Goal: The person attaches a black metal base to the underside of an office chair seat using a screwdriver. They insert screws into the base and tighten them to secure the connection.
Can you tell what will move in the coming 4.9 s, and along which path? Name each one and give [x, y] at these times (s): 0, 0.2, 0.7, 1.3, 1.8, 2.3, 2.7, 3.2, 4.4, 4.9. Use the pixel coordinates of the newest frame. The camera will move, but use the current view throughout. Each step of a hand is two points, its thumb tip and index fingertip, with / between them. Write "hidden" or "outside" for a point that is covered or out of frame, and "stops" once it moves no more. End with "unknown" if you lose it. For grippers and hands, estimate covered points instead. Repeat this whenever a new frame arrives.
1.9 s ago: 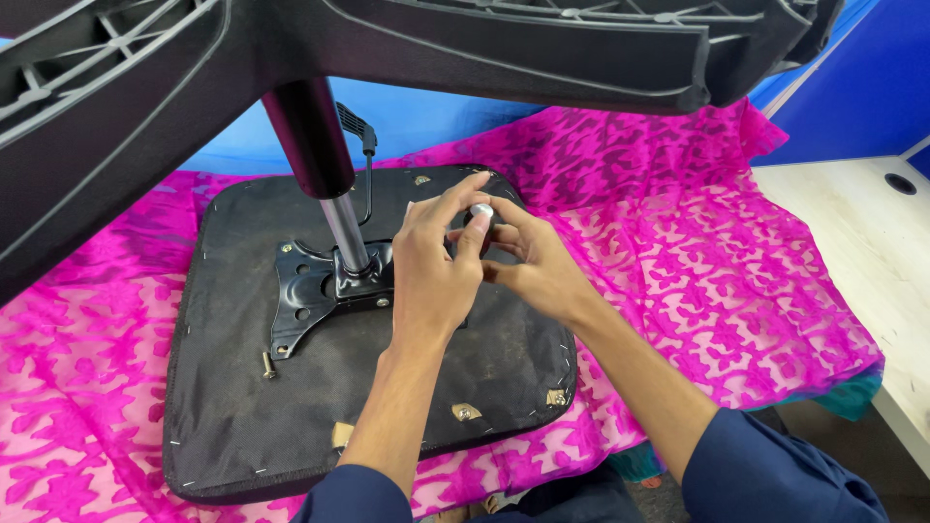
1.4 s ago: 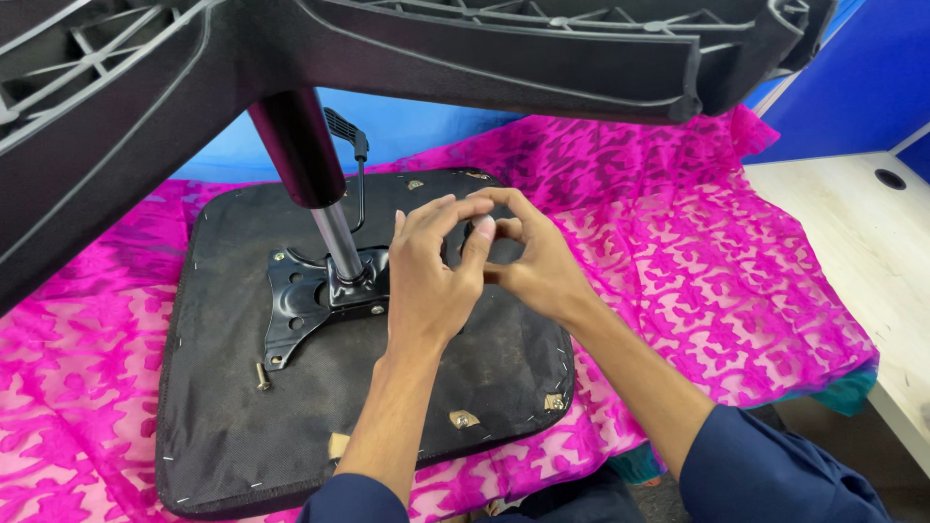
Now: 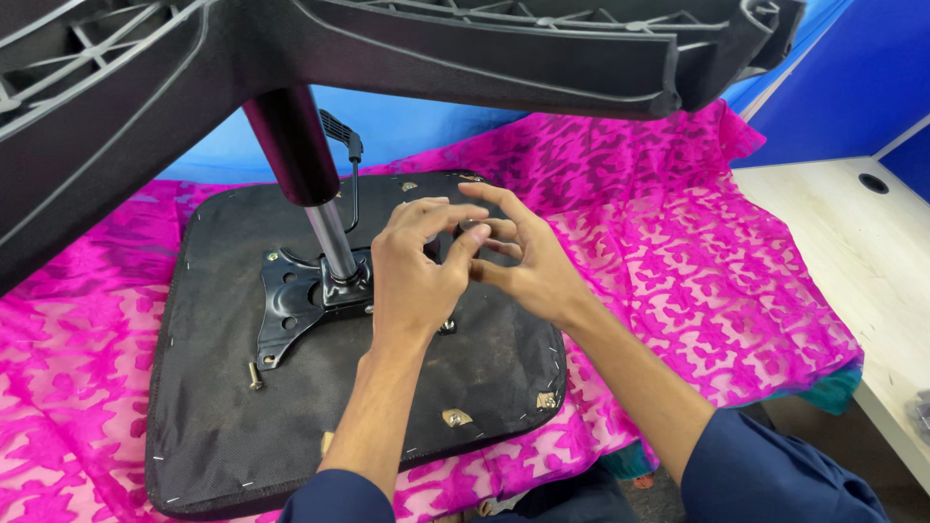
screwdriver with dark handle and silver cap: [466, 232] [464, 234] [467, 238] [457, 231] [466, 240] [471, 244] [472, 241] [468, 239] [483, 254] [485, 257]
left hand: [483, 229]/[479, 210] [480, 227]/[474, 212] [488, 239]/[475, 219] [456, 226]/[465, 204] [483, 243]/[478, 219] [488, 239]/[488, 215] [486, 241]/[481, 211] [483, 241]/[476, 209] [499, 243]/[500, 232] [504, 250]/[494, 231]
right hand: [463, 270]/[463, 188] [462, 260]/[470, 202] [460, 260]/[466, 206] [459, 266]/[466, 205] [459, 267]/[468, 211] [460, 269]/[472, 217] [465, 276]/[472, 210] [468, 275]/[470, 214] [475, 266]/[466, 210] [485, 279]/[459, 213]

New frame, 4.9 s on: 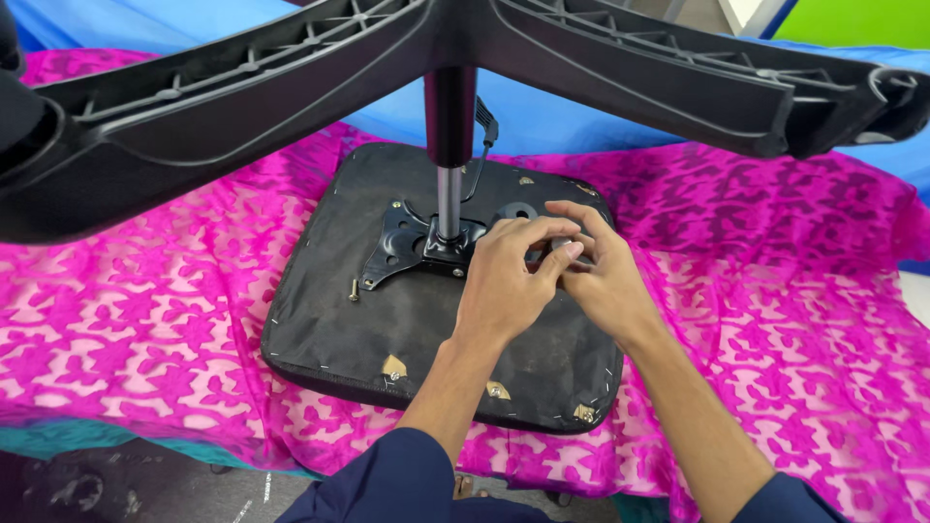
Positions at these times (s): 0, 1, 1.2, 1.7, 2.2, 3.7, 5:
screwdriver with dark handle and silver cap: [558, 248] [542, 239] [536, 249] [533, 245] [525, 260] [530, 239] [534, 237]
left hand: [576, 245]/[573, 226] [544, 240]/[559, 211] [551, 247]/[558, 225] [535, 251]/[547, 213] [544, 265]/[545, 240] [547, 240]/[547, 219] [553, 238]/[551, 221]
right hand: [552, 270]/[549, 206] [533, 265]/[540, 212] [537, 268]/[543, 216] [524, 268]/[522, 227] [525, 267]/[519, 238] [521, 255]/[515, 213] [525, 245]/[525, 205]

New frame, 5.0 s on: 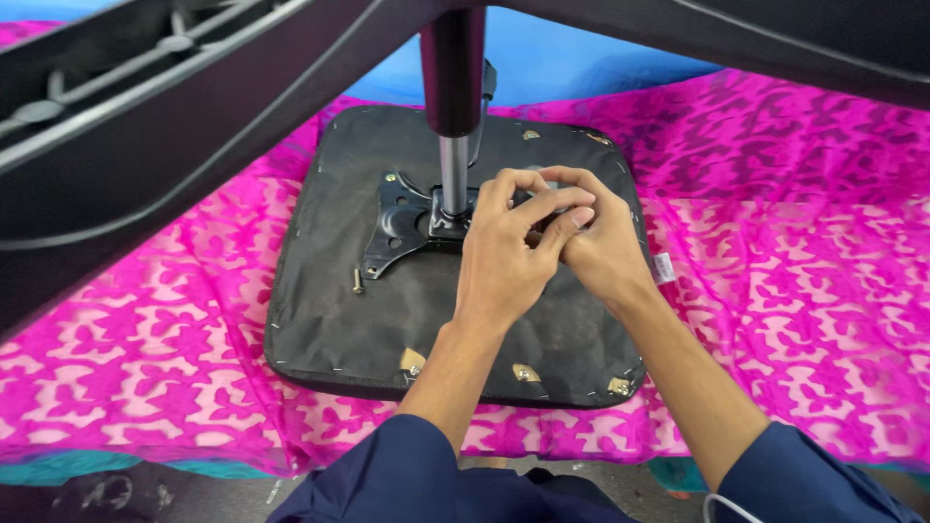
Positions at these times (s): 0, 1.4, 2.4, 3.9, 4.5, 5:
screwdriver with dark handle and silver cap: [559, 215] [613, 217] [596, 216] [556, 210] [581, 206] [586, 210]
left hand: [586, 217]/[583, 196] [617, 217]/[634, 191] [600, 210]/[615, 190] [587, 216]/[581, 195] [590, 208]/[595, 187] [609, 211]/[602, 190]
right hand: [547, 223]/[544, 176] [575, 242]/[580, 168] [558, 245]/[565, 162] [546, 239]/[564, 176] [567, 237]/[572, 165] [568, 241]/[568, 175]

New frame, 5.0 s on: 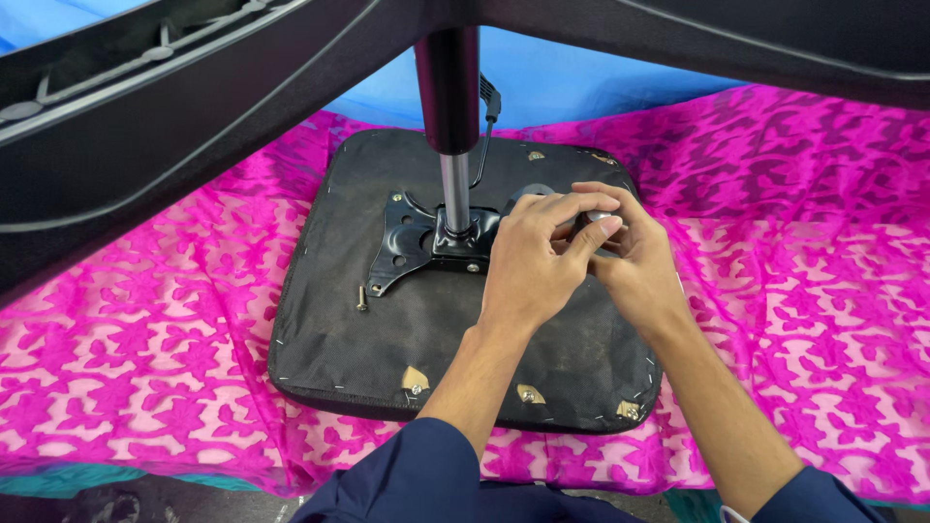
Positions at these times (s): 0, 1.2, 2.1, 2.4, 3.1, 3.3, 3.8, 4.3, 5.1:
screwdriver with dark handle and silver cap: [594, 222] [594, 228] [610, 230] [615, 234] [604, 223] [612, 227] [596, 230] stops
left hand: [617, 223]/[610, 202] [613, 225]/[621, 209] [632, 233]/[627, 207] [626, 232]/[637, 216] [620, 233]/[609, 202] [623, 236]/[625, 209] [625, 244]/[613, 211] [628, 250]/[613, 220] [595, 234]/[610, 210]
right hand: [578, 253]/[577, 189] [582, 257]/[590, 172] [589, 265]/[600, 179] [586, 261]/[602, 185] [582, 261]/[581, 207] [581, 255]/[582, 216] [579, 263]/[585, 183] [581, 259]/[582, 189] [572, 253]/[585, 197]

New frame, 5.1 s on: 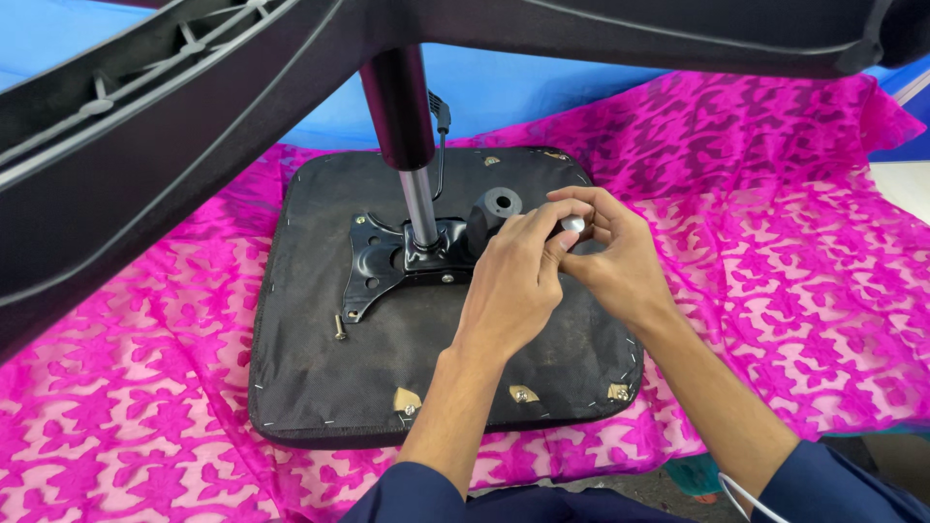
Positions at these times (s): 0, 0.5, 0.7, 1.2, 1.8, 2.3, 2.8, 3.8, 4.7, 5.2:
screwdriver with dark handle and silver cap: [568, 230] [550, 231] [539, 232] [532, 221] [547, 223] [552, 216] [549, 227] [542, 240] [551, 227] [573, 223]
left hand: [570, 233]/[580, 208] [567, 227]/[568, 206] [566, 226]/[553, 210] [557, 214]/[541, 201] [583, 216]/[572, 201] [575, 217]/[567, 185] [584, 233]/[566, 205] [567, 253]/[551, 218] [565, 240]/[560, 202] [578, 238]/[583, 204]
right hand: [549, 254]/[552, 198] [555, 262]/[558, 195] [546, 263]/[550, 200] [538, 258]/[544, 209] [535, 248]/[544, 198] [549, 248]/[553, 194] [544, 250]/[548, 209] [541, 266]/[533, 210] [540, 257]/[530, 198] [557, 251]/[545, 190]

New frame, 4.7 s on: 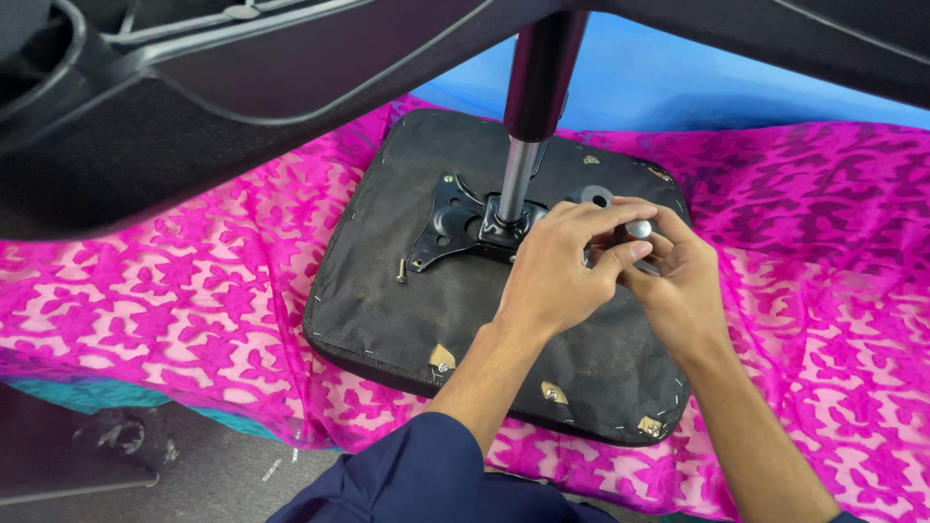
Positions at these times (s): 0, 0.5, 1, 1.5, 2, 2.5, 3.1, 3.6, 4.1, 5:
screwdriver with dark handle and silver cap: [632, 234] [657, 238] [664, 245] [664, 242] [663, 233] [673, 240] [643, 227] [649, 217] [644, 227] [661, 248]
left hand: [645, 250]/[652, 211] [659, 253]/[676, 220] [699, 261]/[687, 235] [685, 253]/[695, 223] [675, 240]/[689, 214] [681, 241]/[698, 225] [682, 234]/[682, 216] [669, 228]/[678, 188] [669, 231]/[676, 207] [676, 254]/[676, 236]
right hand: [609, 262]/[618, 201] [628, 263]/[637, 197] [641, 256]/[638, 199] [648, 269]/[636, 204] [634, 265]/[636, 207] [642, 255]/[640, 203] [629, 252]/[625, 200] [626, 244]/[626, 201] [625, 272]/[628, 191] [638, 274]/[637, 211]

